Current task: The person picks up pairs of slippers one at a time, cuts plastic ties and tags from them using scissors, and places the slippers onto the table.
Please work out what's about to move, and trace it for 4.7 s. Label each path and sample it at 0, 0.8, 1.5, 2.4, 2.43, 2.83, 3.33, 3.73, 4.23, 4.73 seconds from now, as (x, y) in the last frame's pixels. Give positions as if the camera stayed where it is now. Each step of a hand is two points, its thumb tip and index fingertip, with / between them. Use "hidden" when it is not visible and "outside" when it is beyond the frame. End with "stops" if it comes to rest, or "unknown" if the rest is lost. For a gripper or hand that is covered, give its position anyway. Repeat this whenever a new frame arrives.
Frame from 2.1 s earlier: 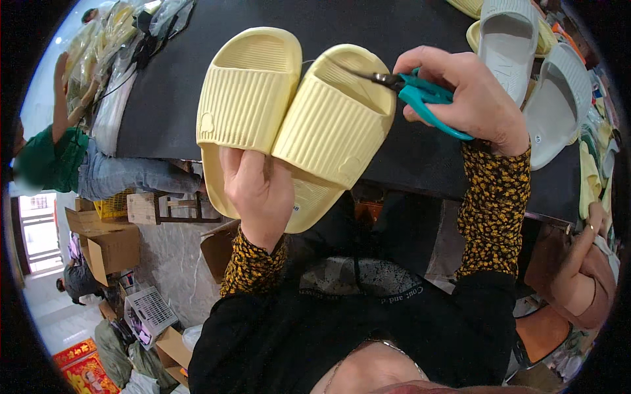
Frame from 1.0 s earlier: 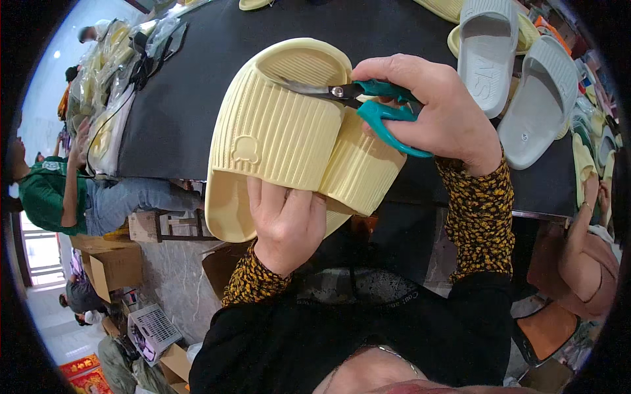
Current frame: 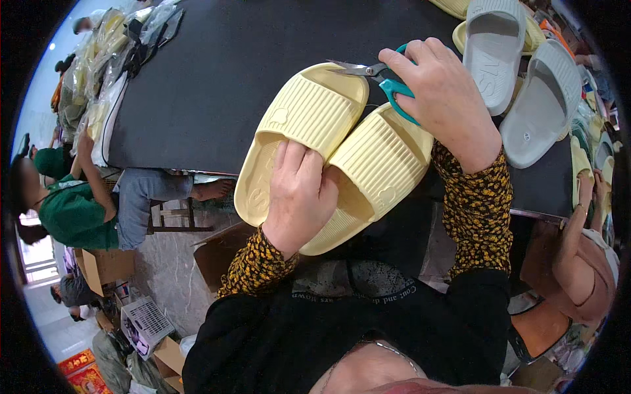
teal-handled scissors: (383, 75) (384, 79) (385, 71) (388, 52) (390, 49) (415, 103) (438, 185) (420, 220) (448, 232) (482, 237)
pair of yellow slippers: (333, 156) (335, 159) (336, 157) (327, 158) (327, 157) (330, 163) (335, 189) (341, 200) (343, 233) (387, 227)
left hand: (323, 171)/(323, 161) (326, 171)/(327, 162) (328, 170)/(326, 158) (331, 164)/(324, 158) (331, 163)/(324, 158) (335, 162)/(326, 160) (329, 181)/(322, 181) (329, 205)/(325, 200) (329, 248)/(331, 244) (359, 243)/(350, 229)
right hand: (402, 84)/(391, 59) (399, 89)/(387, 61) (403, 80)/(399, 68) (396, 67)/(394, 37) (397, 64)/(395, 34) (411, 115)/(419, 83) (421, 200)/(440, 171) (405, 228)/(427, 204) (431, 240)/(445, 213) (475, 231)/(474, 218)

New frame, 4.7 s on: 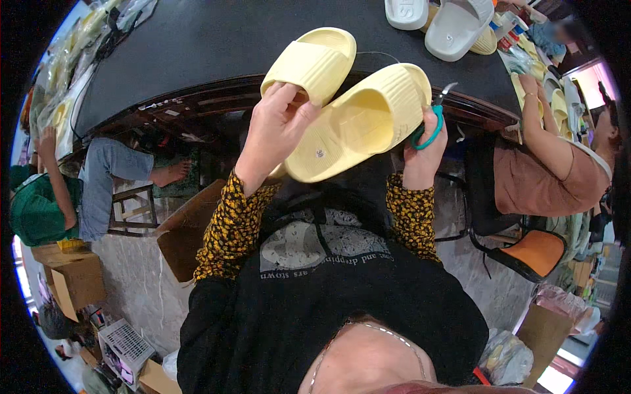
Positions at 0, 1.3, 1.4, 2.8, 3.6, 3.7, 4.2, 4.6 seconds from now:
teal-handled scissors: (435, 112) (464, 114) (466, 113) outside outside outside (455, 2) outside
pair of yellow slippers: (340, 103) (343, 94) (343, 96) (296, 53) (363, 32) (406, 8) (446, 16) (489, 6)
left hand: (316, 105)/(306, 101) (257, 123)/(253, 103) (254, 127)/(251, 105) (292, 109)/(283, 82) (282, 116)/(266, 89) (269, 118)/(256, 94) (253, 132)/(243, 110) (217, 150)/(207, 134)
right hand: (425, 105)/(421, 100) (428, 107)/(429, 100) (426, 104)/(427, 97) (305, 41)/(314, 10) (329, 25)/(330, 2) (371, 0)/outside (453, 9)/outside (383, 23)/(386, 0)

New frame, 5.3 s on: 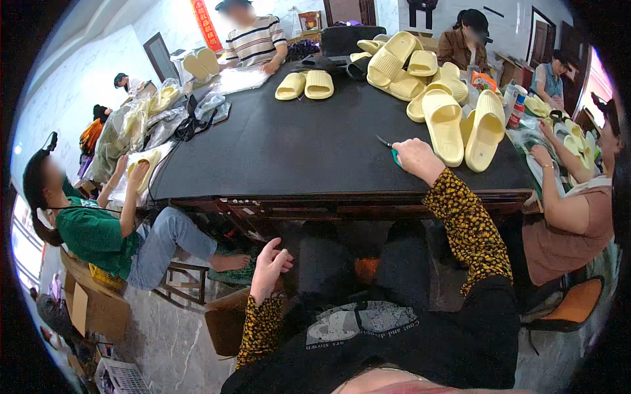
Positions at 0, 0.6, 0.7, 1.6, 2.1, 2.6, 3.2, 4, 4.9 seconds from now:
left hand: (285, 251)/(279, 239) (269, 223)/(267, 212) (268, 201)/(267, 192) (294, 157)/(289, 156) (291, 160)/(286, 159) (321, 147)/(316, 144) (281, 165)/(276, 153) (262, 183)/(265, 168) (265, 181)/(269, 165)
right hand: (401, 156)/(399, 151) (385, 157)/(382, 148) (376, 165)/(375, 155) (346, 241)/(340, 231) (337, 253)/(339, 252) (384, 252)/(385, 254) (370, 266)/(379, 264) (387, 269)/(396, 270) (378, 261)/(384, 262)

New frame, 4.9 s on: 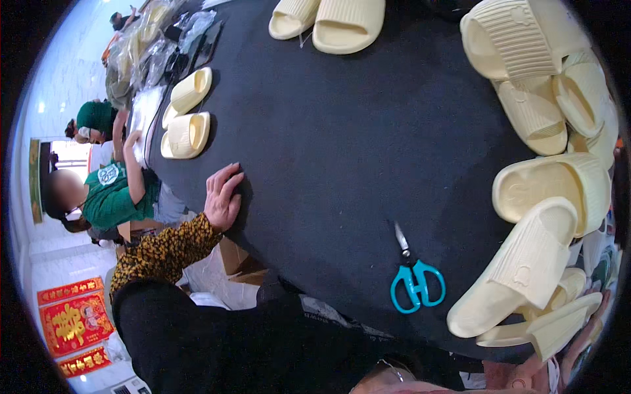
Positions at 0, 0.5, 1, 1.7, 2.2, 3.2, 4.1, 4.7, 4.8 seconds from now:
teal-handled scissors: (412, 271) (412, 271) (412, 271) (410, 273) (417, 262) (364, 329) (370, 322) (360, 318) (361, 317)
pair of yellow slippers: (186, 115) (186, 115) (186, 115) (219, 90) (265, 177) (309, 260) (305, 247) (310, 251) (309, 251)
left hand: (236, 196)/(240, 175) (237, 186)/(241, 168) (224, 166)/(222, 155) (212, 89)/(208, 80) (241, 182)/(237, 177) (290, 263)/(286, 265) (291, 259)/(292, 255) (297, 265)/(297, 257) (298, 265)/(298, 258)
right hand: (374, 262)/(385, 257) (373, 257)/(385, 250) (356, 281)/(364, 263) (400, 286)/(413, 270) (418, 282)/(429, 270) (339, 343)/(368, 317) (355, 331)/(373, 320) (352, 328)/(364, 317) (354, 328)/(366, 316)

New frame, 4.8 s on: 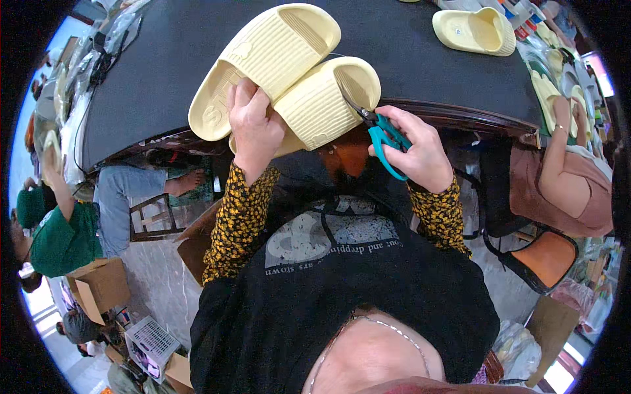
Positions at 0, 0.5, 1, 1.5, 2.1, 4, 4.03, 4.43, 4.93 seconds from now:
teal-handled scissors: (378, 127) (385, 111) (369, 80) (368, 80) (391, 82) (389, 75) (396, 73) (404, 49) (380, 46)
pair of yellow slippers: (286, 85) (287, 89) (300, 100) (300, 107) (297, 94) (475, 9) (482, 15) (478, 29) (478, 29)
pair of yellow slippers: hidden hidden hidden hidden (110, 114) (110, 114) (110, 114) (110, 114) (86, 126)
left hand: (281, 99)/(279, 79) (287, 111)/(287, 94) (287, 111)/(288, 106) (288, 118)/(291, 113) (287, 112)/(288, 94) (474, 2)/(470, 1) (472, 3)/(468, 3) outside (84, 139)/(82, 141)
right hand: (381, 145)/(381, 109) (386, 127)/(386, 91) (370, 105)/(372, 59) (362, 100)/(364, 62) (380, 92)/(392, 61) (394, 69)/(406, 65) (401, 69)/(413, 65) (402, 58)/(403, 37) (388, 63)/(391, 39)

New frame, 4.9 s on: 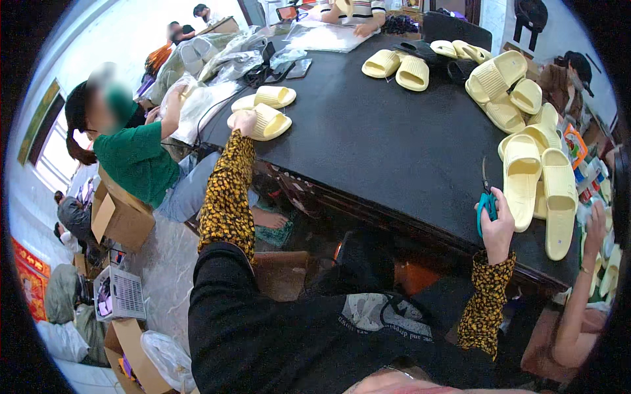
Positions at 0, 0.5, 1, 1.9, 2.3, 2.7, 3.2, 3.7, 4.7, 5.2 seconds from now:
teal-handled scissors: (486, 200) (492, 204) (490, 202) (490, 200) (487, 217) (455, 263) (448, 262) (447, 253) (448, 195) (469, 211)
pair of yellow slippers: (263, 112) (321, 122) (376, 155) (371, 147) (403, 183) (410, 205) (412, 206) (417, 205) (407, 202) (407, 204)
left hand: (255, 119)/(251, 118) (333, 113)/(332, 120) (377, 163)/(371, 164) (366, 145)/(369, 132) (395, 182)/(392, 174) (404, 209)/(399, 202) (410, 216)/(404, 189) (414, 222)/(408, 193) (407, 218)/(410, 195) (405, 215)/(409, 193)
right hand: (482, 209)/(490, 191) (490, 212)/(500, 196) (488, 210)/(499, 194) (486, 209)/(498, 192) (476, 226)/(493, 206) (444, 277)/(464, 253) (443, 278)/(458, 254) (445, 270)/(456, 244) (453, 208)/(455, 182) (466, 226)/(476, 189)

